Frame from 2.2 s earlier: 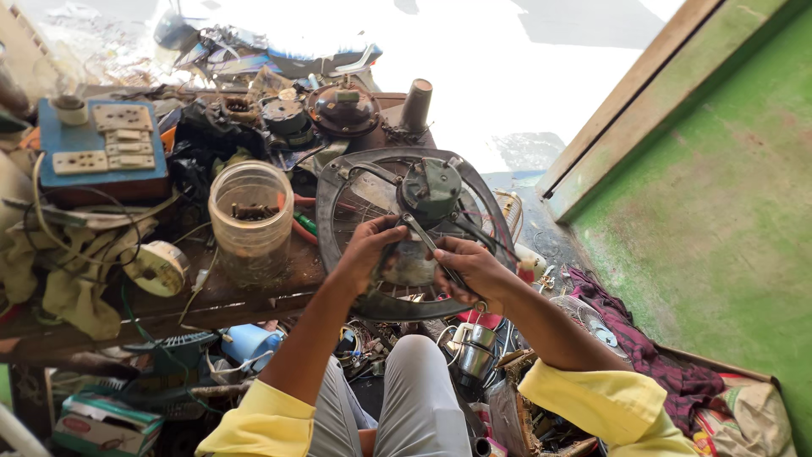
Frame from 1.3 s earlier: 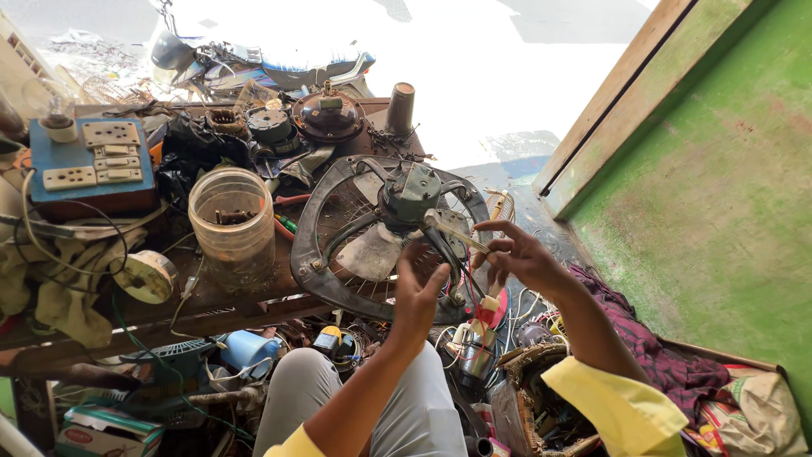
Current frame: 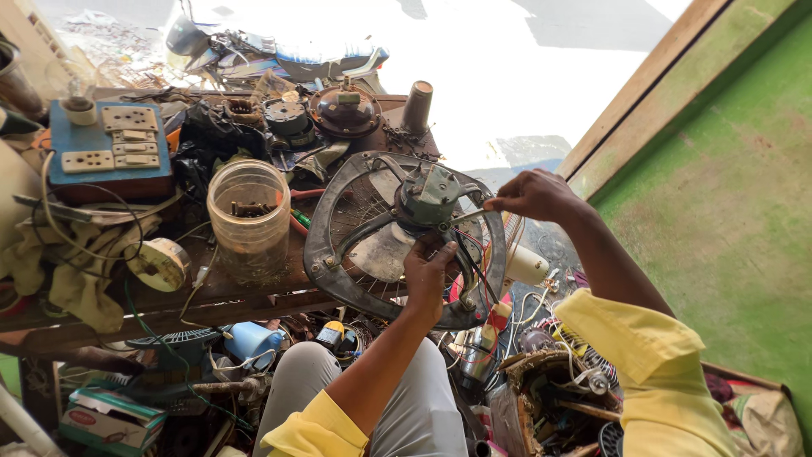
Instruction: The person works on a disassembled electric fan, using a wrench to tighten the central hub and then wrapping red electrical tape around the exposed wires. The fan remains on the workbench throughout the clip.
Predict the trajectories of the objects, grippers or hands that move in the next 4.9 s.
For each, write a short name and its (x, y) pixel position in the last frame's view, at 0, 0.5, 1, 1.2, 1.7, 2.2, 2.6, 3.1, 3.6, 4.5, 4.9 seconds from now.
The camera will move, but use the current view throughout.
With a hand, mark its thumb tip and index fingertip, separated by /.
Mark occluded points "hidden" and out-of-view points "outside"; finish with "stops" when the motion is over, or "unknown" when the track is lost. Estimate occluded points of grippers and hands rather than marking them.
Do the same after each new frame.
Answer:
metal exhaust fan with green motor: (406, 236) (403, 236) (406, 235) (405, 233) (403, 233) (412, 227) stops
steel wrench: (469, 216) (469, 227) (470, 231) (465, 222) (456, 221) (463, 236) (468, 249) (463, 252) (463, 258) (488, 222) (456, 218)
left hand: (452, 244)/(445, 233) (451, 245)/(445, 236) (452, 252)/(444, 242) (452, 251)/(443, 241) (453, 250)/(439, 242) (455, 266)/(446, 254) (452, 273)/(445, 259) (442, 262)/(443, 262) (439, 265)/(440, 267) (400, 224)/(396, 216) (448, 257)/(431, 238)
right hand: (487, 209)/(498, 206) (492, 229)/(504, 236) (492, 229)/(503, 224) (484, 215)/(493, 213) (469, 209)/(490, 204) (479, 224)/(514, 216) (485, 240)/(519, 235) (473, 246)/(487, 245) (475, 252)/(489, 251) (505, 221)/(515, 233) (468, 214)/(477, 222)

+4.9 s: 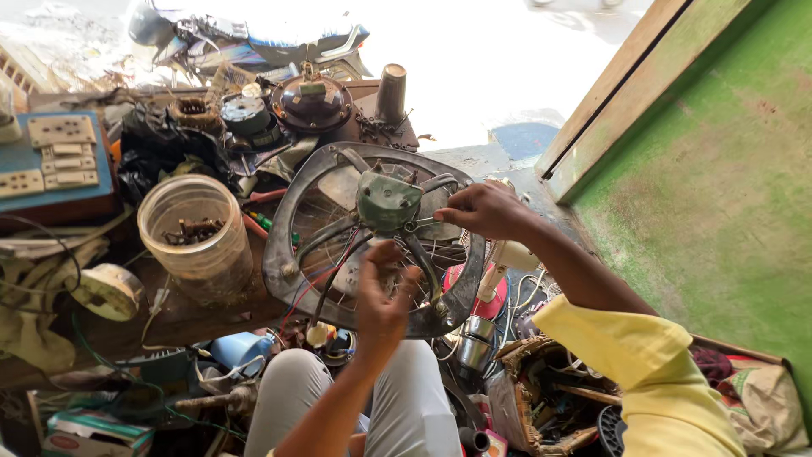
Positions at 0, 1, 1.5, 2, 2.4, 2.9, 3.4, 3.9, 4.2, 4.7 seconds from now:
metal exhaust fan with green motor: (377, 235) (371, 230) (375, 224) (377, 227) (376, 229) (374, 225) (374, 224) (377, 223) (378, 226) (390, 246)
steel wrench: (426, 222) (422, 238) (427, 257) (424, 258) (423, 257) (435, 241) (434, 258) (430, 278) (431, 270) (417, 265)
left hand: (411, 270)/(394, 249) (397, 247)/(410, 258) (398, 256)/(412, 259) (402, 261)/(414, 261) (402, 263)/(413, 262) (399, 265)/(408, 270) (399, 269)/(407, 272) (399, 266)/(411, 269) (403, 255)/(412, 266) (384, 243)/(393, 250)
right hand: (437, 218)/(450, 225) (427, 232)/(443, 220) (434, 255)/(462, 261) (429, 255)/(458, 247) (428, 253)/(449, 235) (436, 248)/(461, 229) (436, 261)/(466, 253) (436, 285)/(453, 295) (441, 277)/(458, 285) (438, 282)/(437, 300)

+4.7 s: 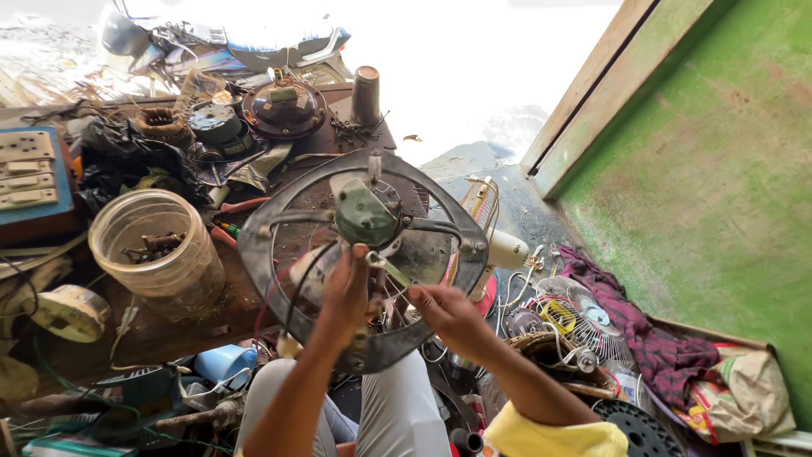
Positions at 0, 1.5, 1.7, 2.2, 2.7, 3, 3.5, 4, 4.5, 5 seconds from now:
metal exhaust fan with green motor: (364, 254) (337, 256) (337, 252) (347, 255) (376, 247) (377, 247) (370, 248) (361, 243) (348, 244) (345, 244)
steel wrench: (393, 272) (395, 250) (393, 246) (395, 258) (383, 245) (382, 243) (377, 241) (379, 250) (386, 242) (386, 240)
left hand: (357, 251)/(368, 257) (371, 252)/(392, 248) (369, 250)/(394, 262) (374, 262)/(391, 276) (347, 236)/(380, 259) (352, 241)/(376, 266) (355, 242)/(371, 271) (356, 234)/(372, 265) (349, 238)/(384, 257) (351, 240)/(389, 253)
right hand: (415, 289)/(416, 307) (411, 249)/(443, 256) (406, 240)/(432, 248) (404, 246)/(427, 248) (411, 252)/(401, 239) (404, 251)/(398, 237) (394, 244)/(399, 241) (389, 252)/(401, 256) (397, 240)/(411, 246) (394, 237)/(403, 234)

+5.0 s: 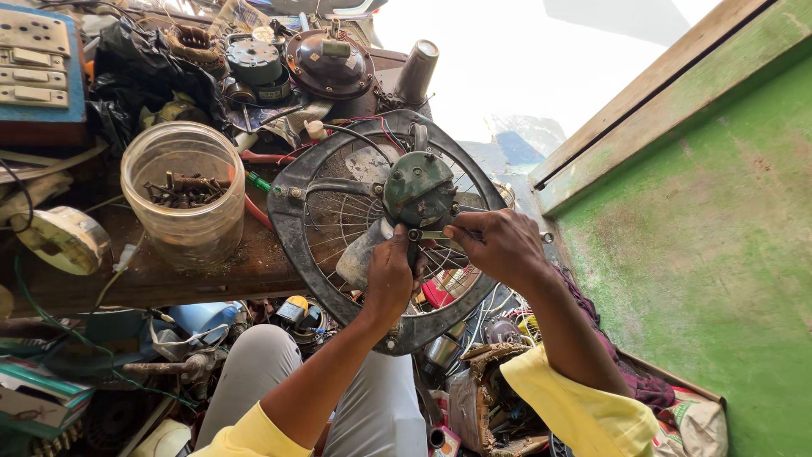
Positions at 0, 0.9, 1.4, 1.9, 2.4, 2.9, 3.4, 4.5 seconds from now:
metal exhaust fan with green motor: (391, 228) (393, 226) (395, 219) (392, 218) (398, 220) (407, 246) (395, 258) (382, 253)
steel wrench: (434, 234) (436, 235) (438, 247) (438, 255) (435, 253) (442, 253) (536, 307) (444, 238)
left hand: (400, 226)/(434, 248) (410, 231)/(429, 259) (414, 238)/(427, 267) (413, 240)/(422, 268) (414, 241)/(425, 269) (403, 227)/(424, 257) (381, 211)/(353, 205) (423, 256)/(441, 260)
right hand: (446, 233)/(452, 231) (446, 237)/(466, 239) (446, 244)/(461, 254) (443, 253)/(453, 263) (446, 255)/(448, 266) (455, 264)/(466, 281) (582, 358)/(557, 327) (459, 240)/(481, 262)

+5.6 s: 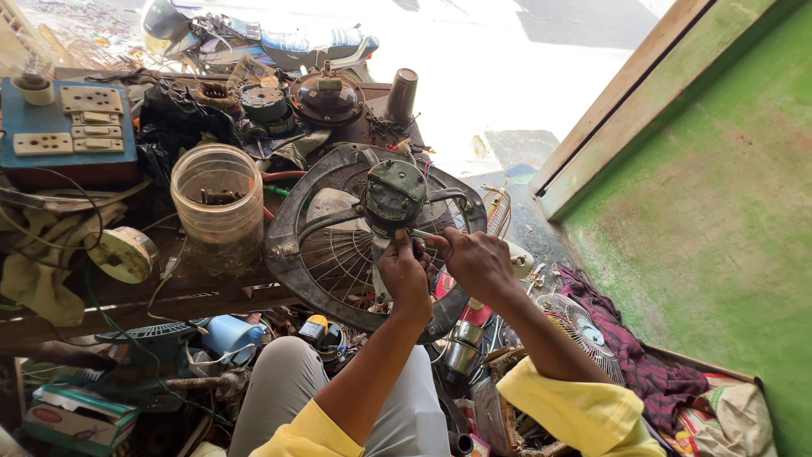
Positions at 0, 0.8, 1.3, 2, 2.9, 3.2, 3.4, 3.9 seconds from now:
metal exhaust fan with green motor: (378, 239) (402, 243) (400, 248) (417, 218) (432, 150) (424, 143) (414, 136) (407, 204)
steel wrench: (425, 236) (496, 239) (500, 244) (587, 218) (544, 172) (526, 180) (520, 180) (516, 218)
left hand: (399, 230)/(417, 248) (406, 233)/(396, 242) (386, 279)/(363, 253) (352, 250)/(348, 250) (373, 105)/(363, 91) (351, 87)/(341, 70) (324, 77)/(315, 66) (326, 109)/(315, 107)
right hand: (431, 236)/(449, 248) (488, 247)/(502, 264) (499, 254)/(496, 258) (566, 218)/(554, 237) (521, 172)/(526, 167) (514, 176)/(514, 170) (511, 176)/(504, 180) (509, 210)/(499, 228)

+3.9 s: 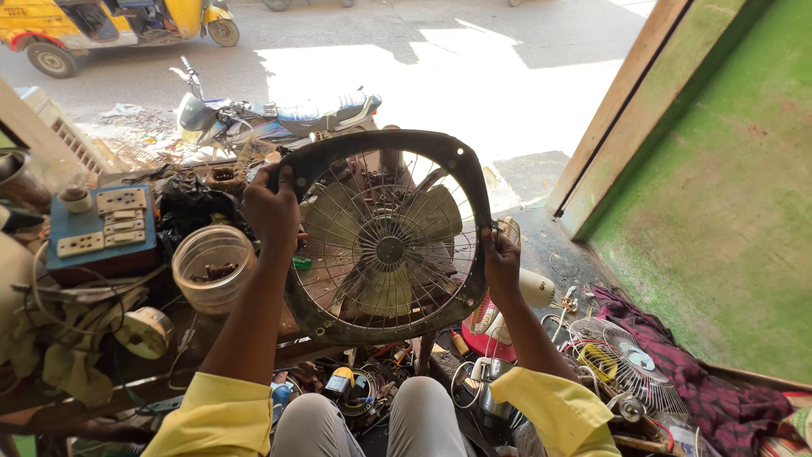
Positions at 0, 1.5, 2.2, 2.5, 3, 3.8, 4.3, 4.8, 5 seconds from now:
metal exhaust fan with green motor: (384, 237) (381, 256) stops
steel wrench: (495, 235) (386, 352) (448, 268) (469, 240) hidden hidden (444, 240) (433, 242) (437, 248)
left hand: (288, 164)/(281, 163) (340, 262)/(331, 247) (255, 338)/(265, 334) (198, 372)/(220, 367) (353, 363)/(358, 347) (423, 253)/(414, 253) (413, 265)/(415, 257) (410, 258)/(417, 231) (406, 253)/(435, 233)
right hand: (487, 229)/(481, 247) (393, 346)/(397, 327) (484, 260)/(497, 248) (460, 243)/(465, 224) (438, 234)/(445, 223) (435, 224)/(426, 209) (431, 243)/(439, 219) (429, 250)/(424, 241) (433, 250)/(430, 247)

